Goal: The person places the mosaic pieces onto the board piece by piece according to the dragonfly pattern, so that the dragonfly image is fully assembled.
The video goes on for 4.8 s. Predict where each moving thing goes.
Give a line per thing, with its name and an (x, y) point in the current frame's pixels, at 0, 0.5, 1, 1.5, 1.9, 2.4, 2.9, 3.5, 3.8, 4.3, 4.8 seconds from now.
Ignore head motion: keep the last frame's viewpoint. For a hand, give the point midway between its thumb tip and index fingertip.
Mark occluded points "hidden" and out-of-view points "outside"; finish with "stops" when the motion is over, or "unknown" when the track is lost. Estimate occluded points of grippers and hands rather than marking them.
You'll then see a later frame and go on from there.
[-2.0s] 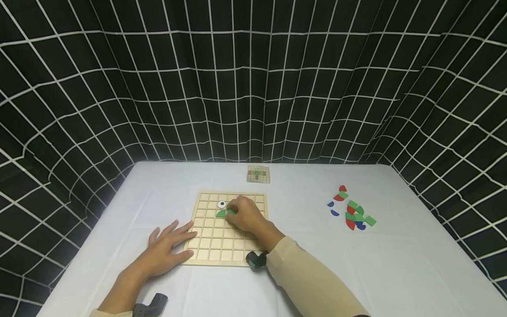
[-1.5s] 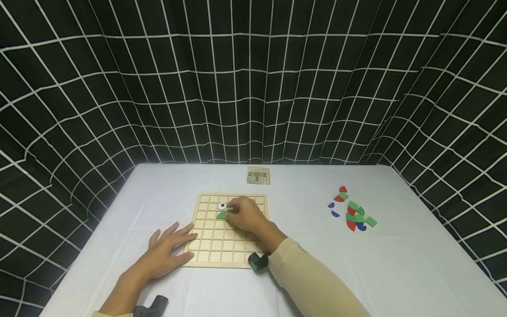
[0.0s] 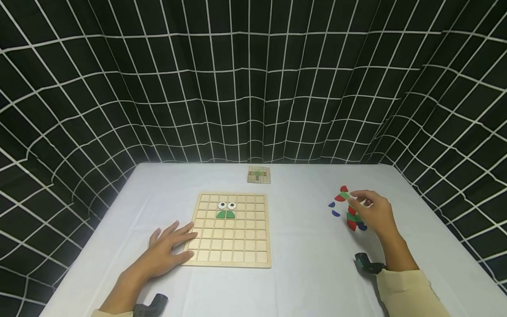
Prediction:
green quarter-circle piece: (351, 217) (349, 217) (347, 217) (342, 219) (340, 218) (338, 218) (338, 213) (335, 208) (316, 212) (266, 213) (238, 209)
right hand: (355, 197) (356, 217) (355, 217) (347, 218) (347, 218) (345, 219) (345, 216) (342, 211) (322, 216) (272, 217) (244, 214)

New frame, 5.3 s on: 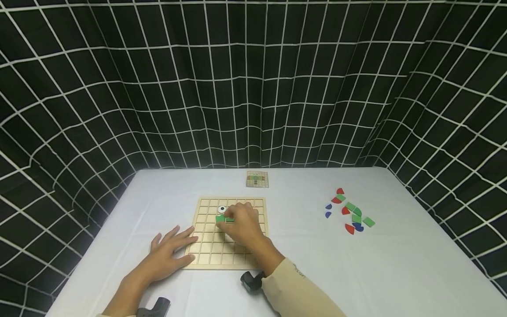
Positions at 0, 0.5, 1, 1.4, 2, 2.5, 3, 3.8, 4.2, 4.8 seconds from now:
right hand: (225, 221) (224, 228) (224, 228) (228, 221) (281, 192) (340, 187) (370, 195) (364, 211) stops

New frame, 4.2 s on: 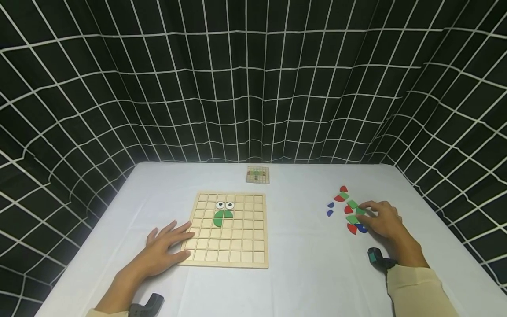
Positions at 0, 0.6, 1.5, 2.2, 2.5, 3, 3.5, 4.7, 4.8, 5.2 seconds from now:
green quarter-circle piece: (360, 211) (364, 211) (331, 206) (264, 211) (247, 213) (224, 213) (226, 221) stops
right hand: (364, 213) (364, 211) (331, 206) (265, 212) (248, 213) (225, 213) (226, 221) (242, 204) (250, 198) (288, 187)

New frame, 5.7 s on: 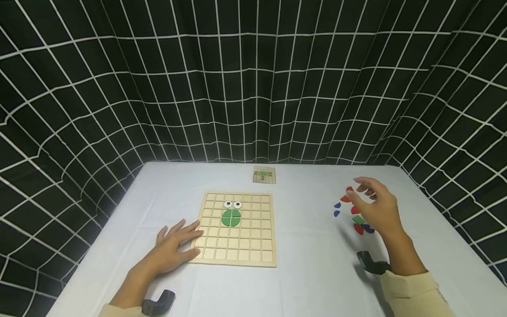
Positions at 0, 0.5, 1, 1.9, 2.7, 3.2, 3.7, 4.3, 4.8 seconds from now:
green square piece: (359, 220) (359, 220) (360, 218) (359, 216) (321, 197) (276, 195) (240, 195) (220, 201) (216, 211)
right hand: (356, 186) (370, 208) (368, 217) (366, 216) (327, 199) (281, 197) (244, 197) (224, 201) (220, 210)

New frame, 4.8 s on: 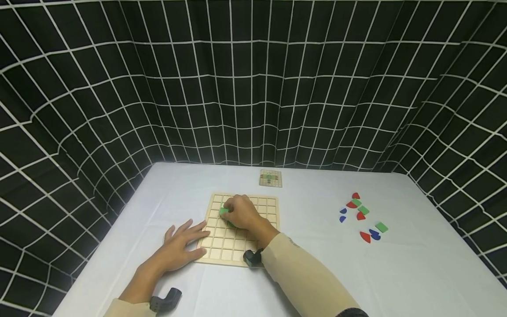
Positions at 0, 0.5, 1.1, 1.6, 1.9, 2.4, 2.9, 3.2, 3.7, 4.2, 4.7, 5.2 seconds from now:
green square piece: (364, 210) (364, 210) (364, 210) (364, 210) (364, 210) (364, 210) (364, 210) (364, 208) (368, 209) (369, 199) (351, 191) (302, 195)
right hand: (227, 211) (227, 214) (244, 189) (288, 184) (326, 177) (369, 177) (375, 194) (372, 205) (375, 211) (374, 200) (358, 192) (309, 197)

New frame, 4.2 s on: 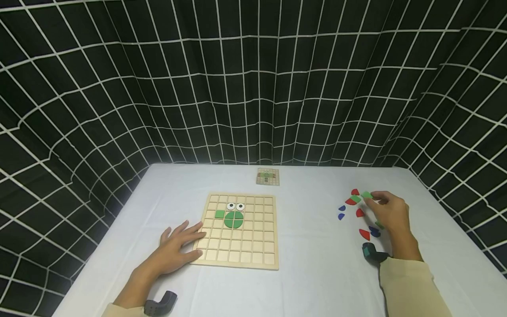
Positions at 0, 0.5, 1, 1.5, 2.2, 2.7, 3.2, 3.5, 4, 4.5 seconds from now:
green square piece: (367, 196) (346, 189) (294, 195) (250, 201) (219, 212) (217, 220) stops
right hand: (373, 196) (355, 189) (304, 197) (256, 202) (225, 213) (222, 220) (222, 220) (227, 206) (262, 190) (314, 186)

